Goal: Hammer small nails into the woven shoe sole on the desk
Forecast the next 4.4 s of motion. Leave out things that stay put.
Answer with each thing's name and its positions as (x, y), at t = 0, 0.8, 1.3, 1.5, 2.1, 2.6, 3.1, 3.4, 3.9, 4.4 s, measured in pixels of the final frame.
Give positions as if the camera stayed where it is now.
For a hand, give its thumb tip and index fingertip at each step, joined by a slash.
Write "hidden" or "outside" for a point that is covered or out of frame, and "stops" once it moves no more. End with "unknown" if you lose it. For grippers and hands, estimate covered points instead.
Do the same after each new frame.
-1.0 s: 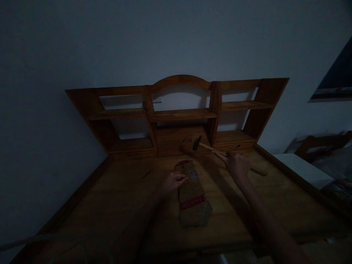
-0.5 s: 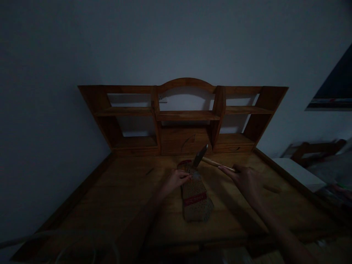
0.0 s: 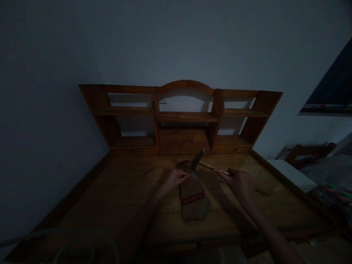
right hand: (220, 171)/(230, 178) (215, 172)/(226, 179) (215, 173)/(225, 179) (214, 175)/(226, 181) (217, 173)/(227, 181) (214, 175)/(225, 181) (215, 176)/(226, 183) (216, 174)/(227, 181) (214, 176)/(225, 182) (219, 166)/(228, 173)

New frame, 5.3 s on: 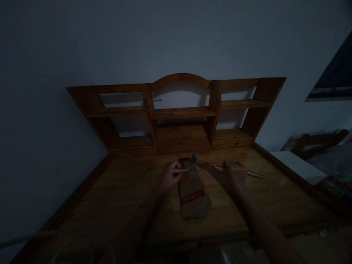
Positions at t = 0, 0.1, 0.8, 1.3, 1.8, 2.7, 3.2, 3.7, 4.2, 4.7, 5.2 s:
wooden-handled hammer: (218, 165) (218, 165) (219, 166) (219, 166) (218, 165) (218, 166) (218, 165) (217, 166) (220, 168) (217, 173) (218, 173)
small nail: (146, 172) (146, 172) (146, 172) hidden hidden (186, 175) (188, 177) stops
left hand: (181, 173)/(189, 168) (182, 172)/(188, 165) (172, 163)/(175, 159) unknown
right hand: (218, 165)/(226, 168) (218, 165)/(227, 169) (220, 166)/(227, 169) (220, 165)/(227, 168) (219, 166)/(227, 169) (218, 166)/(226, 169) (217, 166)/(226, 170) (217, 166)/(225, 170) (219, 168)/(232, 174) (216, 173)/(230, 178) (217, 173)/(230, 179)

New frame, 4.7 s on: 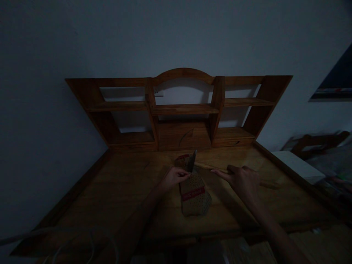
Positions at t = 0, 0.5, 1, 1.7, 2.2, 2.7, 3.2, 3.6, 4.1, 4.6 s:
left hand: (189, 176)/(190, 176) (190, 177)/(190, 176) (190, 177)/(190, 176) (190, 177)/(191, 176) (190, 178)/(191, 178) (189, 176)/(190, 176) (185, 176)/(195, 172) (186, 176)/(194, 173) (182, 174)/(192, 168) (181, 172)/(191, 163)
right hand: (218, 171)/(231, 176) (219, 171)/(231, 177) (217, 172)/(229, 177) (219, 172)/(230, 176) (218, 171)/(229, 176) (220, 169)/(231, 175) (222, 163)/(230, 168) (221, 166)/(229, 170) stops

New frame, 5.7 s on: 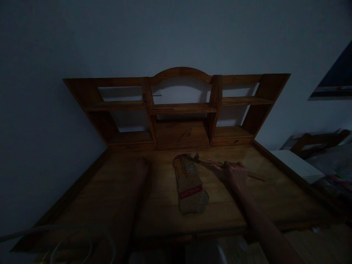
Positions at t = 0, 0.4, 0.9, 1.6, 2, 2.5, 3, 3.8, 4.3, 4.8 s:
wooden-handled hammer: (220, 164) (219, 165) (218, 166) (218, 165) (218, 165) (218, 165) (220, 169) (218, 176) stops
small nail: hidden hidden (183, 174) (187, 177) (187, 177) (188, 177) (187, 177) (188, 179) stops
right hand: (218, 165)/(227, 169) (217, 166)/(226, 169) (216, 167)/(225, 169) (216, 166)/(225, 169) (215, 167)/(225, 170) (216, 166)/(225, 169) (221, 169)/(231, 173) (216, 176)/(228, 182) stops

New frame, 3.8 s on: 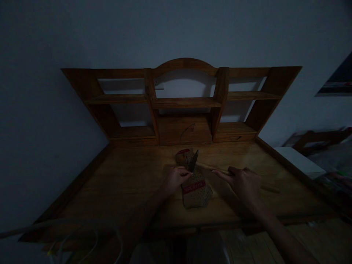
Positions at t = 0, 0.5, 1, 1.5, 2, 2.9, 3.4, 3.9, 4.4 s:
wooden-handled hammer: (222, 172) (220, 174) (221, 173) (221, 172) (239, 165) (251, 173) (254, 185) (297, 206) outside
woven shoe sole with red band: (193, 180) (193, 180) (193, 180) (193, 180) (193, 180) (193, 180) (195, 179) (226, 174) (236, 169)
left hand: (192, 174)/(191, 176) (192, 175)/(191, 176) (192, 175)/(192, 176) (192, 175)/(192, 176) (187, 174)/(193, 169) (174, 160)/(174, 153) (182, 168)/(180, 159) (204, 163)/(207, 159) (210, 158)/(214, 156)
right hand: (221, 171)/(232, 177) (219, 173)/(231, 178) (221, 173)/(232, 179) (221, 171)/(231, 176) (243, 168)/(252, 173) (256, 180)/(265, 201) (252, 182)/(256, 196) (296, 205)/(304, 223) (351, 248)/outside

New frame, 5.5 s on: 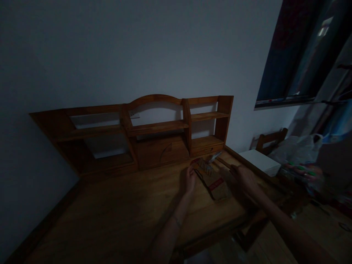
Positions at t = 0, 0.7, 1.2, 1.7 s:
left hand: (194, 173)/(193, 167) (197, 168)/(202, 158) (195, 170)/(202, 157) (190, 171)/(191, 161)
right hand: (232, 172)/(232, 172) (223, 168)/(223, 170) (224, 169)/(224, 172) (224, 171)/(225, 171)

